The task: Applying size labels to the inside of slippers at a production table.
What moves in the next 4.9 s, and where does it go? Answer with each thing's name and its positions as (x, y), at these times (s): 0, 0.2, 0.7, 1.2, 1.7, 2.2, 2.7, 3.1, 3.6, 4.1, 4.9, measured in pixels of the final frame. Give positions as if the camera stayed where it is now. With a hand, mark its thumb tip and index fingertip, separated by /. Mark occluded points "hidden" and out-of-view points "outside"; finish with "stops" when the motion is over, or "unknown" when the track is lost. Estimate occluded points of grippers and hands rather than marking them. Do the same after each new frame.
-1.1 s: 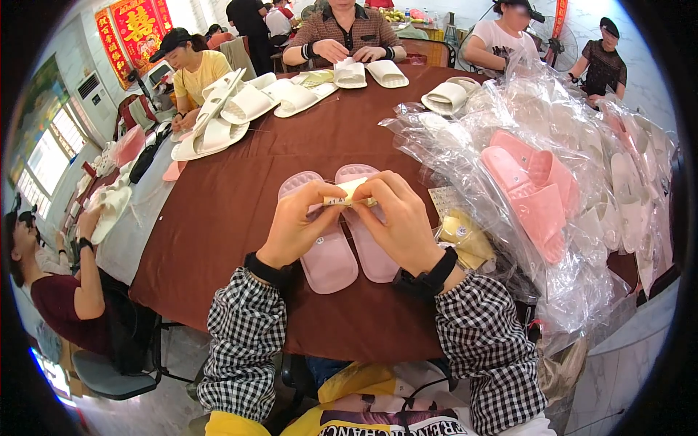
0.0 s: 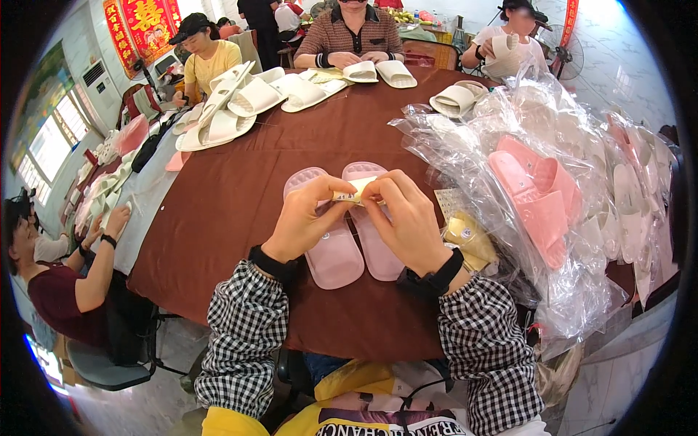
yellow size label sheet: (353, 192) (354, 192) (354, 190) (327, 164) (320, 161) (322, 162) (309, 163) (304, 161) (317, 159) (316, 159) (308, 160)
small round size sticker: (358, 198) (359, 198) (370, 195) (386, 230) (386, 229) (386, 229) hidden hidden hidden hidden hidden
left hand: (347, 202)/(349, 187) (348, 204)/(351, 190) (348, 203)/(347, 184) (319, 177)/(316, 162) (313, 172)/(310, 158) (315, 174)/(312, 157) (292, 172)/(292, 157) (287, 168)/(288, 154) (305, 169)/(301, 154) (313, 167)/(299, 155) (292, 167)/(290, 153)
right hand: (369, 204)/(375, 199) (369, 204)/(373, 200) (373, 201)/(377, 189) (391, 225)/(395, 220) (390, 224)/(394, 220) (390, 224)/(394, 219) (375, 224)/(377, 215) (366, 222)/(366, 206) (354, 242)/(360, 234) (337, 243)/(347, 221) (368, 251)/(372, 240)

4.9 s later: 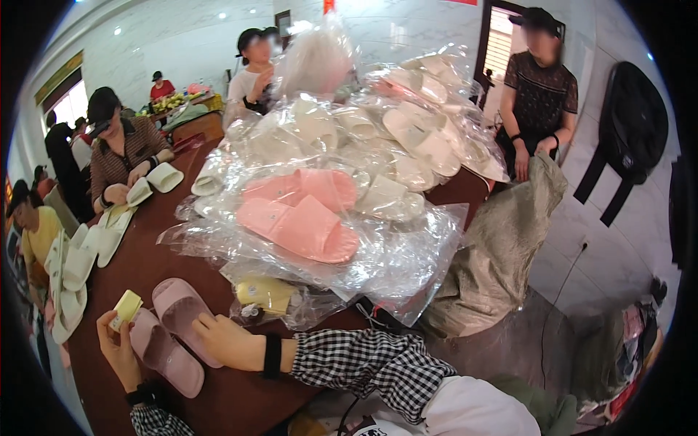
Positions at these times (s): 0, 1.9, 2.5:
yellow size label sheet: (126, 310) (199, 300) (194, 330)
mauve left-foot slipper: (164, 352) (156, 349) (137, 368)
mauve right-foot slipper: (189, 319) (192, 325) (170, 341)
left hand: (120, 322)/(113, 311) (221, 380)/(205, 343) (202, 377)/(172, 348)
right hand: (213, 350)/(210, 339) (202, 309)/(196, 286) (197, 343)/(181, 316)

